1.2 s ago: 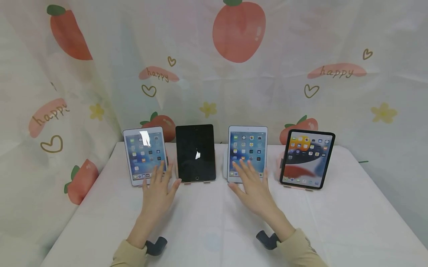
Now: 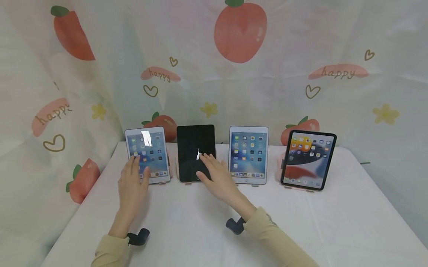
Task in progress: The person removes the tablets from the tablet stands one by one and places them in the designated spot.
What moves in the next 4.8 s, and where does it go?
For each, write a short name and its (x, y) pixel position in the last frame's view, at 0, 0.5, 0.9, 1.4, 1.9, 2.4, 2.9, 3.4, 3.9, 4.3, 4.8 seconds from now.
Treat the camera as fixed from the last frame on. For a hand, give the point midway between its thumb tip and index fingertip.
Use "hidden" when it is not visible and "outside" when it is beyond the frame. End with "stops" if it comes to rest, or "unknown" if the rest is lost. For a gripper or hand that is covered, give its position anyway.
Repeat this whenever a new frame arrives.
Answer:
white tablet: (148, 156) (148, 156) (148, 156) (148, 156) (148, 156) (147, 156) (147, 156) (147, 157) (146, 157) (145, 160) (142, 169)
left hand: (152, 162) (143, 157) (139, 153) (134, 149) (132, 144) (133, 142) (135, 141) (133, 142) (132, 142) (130, 144) (127, 151)
right hand: (206, 164) (195, 161) (187, 154) (181, 146) (173, 140) (171, 137) (171, 137) (171, 136) (171, 137) (171, 140) (170, 148)

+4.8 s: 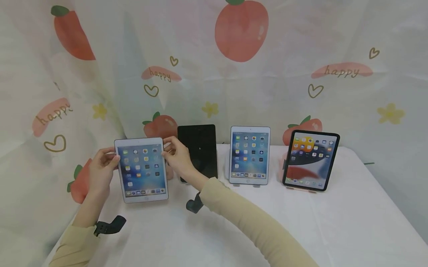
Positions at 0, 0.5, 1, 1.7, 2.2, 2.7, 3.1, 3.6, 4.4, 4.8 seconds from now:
white tablet: (142, 170) (140, 184) (139, 199) (140, 212) (140, 217) (141, 220) stops
left hand: (127, 152) (126, 162) (127, 176) (133, 189) (135, 194) (135, 196) (134, 197) (135, 198) (136, 198) (141, 195)
right hand: (170, 148) (170, 159) (170, 172) (172, 185) (173, 191) (173, 194) (173, 195) (175, 194) (176, 196) (185, 190)

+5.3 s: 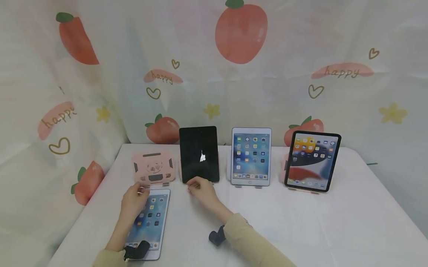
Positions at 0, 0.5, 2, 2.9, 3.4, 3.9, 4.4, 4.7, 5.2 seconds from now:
left hand: (155, 188) (169, 176) (185, 148) (188, 137) (188, 137) (187, 137) stops
right hand: (196, 186) (210, 176) (225, 140) (225, 133) stops

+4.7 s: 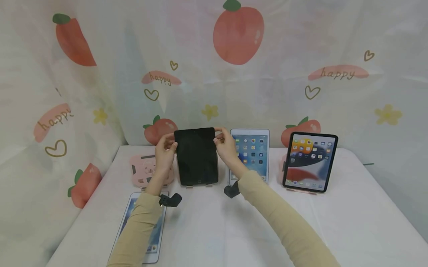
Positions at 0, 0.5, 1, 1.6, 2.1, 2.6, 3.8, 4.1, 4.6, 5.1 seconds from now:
black tablet with dark screen: (197, 156) (197, 158) (195, 169) (195, 183) (197, 194) (197, 205) (197, 218) (197, 220) stops
left hand: (184, 139) (183, 141) (180, 149) (179, 162) (181, 169) (182, 178) (184, 191) (185, 193) stops
right hand: (222, 134) (222, 136) (221, 144) (222, 156) (223, 165) (225, 176) (225, 188) (225, 190) (224, 193) (225, 198)

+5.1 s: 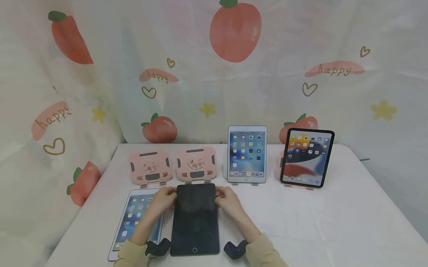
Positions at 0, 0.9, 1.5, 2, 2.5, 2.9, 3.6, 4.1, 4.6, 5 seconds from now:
left hand: (184, 191) (187, 191) (200, 186) (211, 182) (224, 174) (229, 163) (234, 150) (234, 141) (235, 134) (235, 133)
right hand: (224, 194) (224, 192) (229, 186) (238, 180) (250, 171) (259, 161) (273, 146) (276, 138) (275, 132) (274, 131)

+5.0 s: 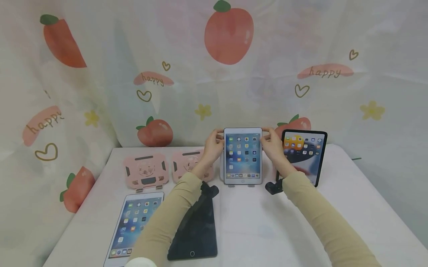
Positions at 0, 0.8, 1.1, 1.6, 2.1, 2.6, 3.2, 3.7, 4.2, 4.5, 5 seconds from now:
white tablet: (243, 156) (243, 156) (243, 156) (244, 156) (246, 157) (246, 168) (247, 185) (247, 199) (249, 210) (248, 212) (247, 215)
left hand: (231, 135) (232, 135) (232, 136) (232, 136) (233, 136) (232, 145) (232, 159) (231, 169) (232, 179) (232, 182) (231, 186)
right hand: (269, 132) (270, 133) (270, 134) (271, 133) (274, 134) (274, 143) (274, 157) (275, 168) (274, 179) (274, 181) (271, 186)

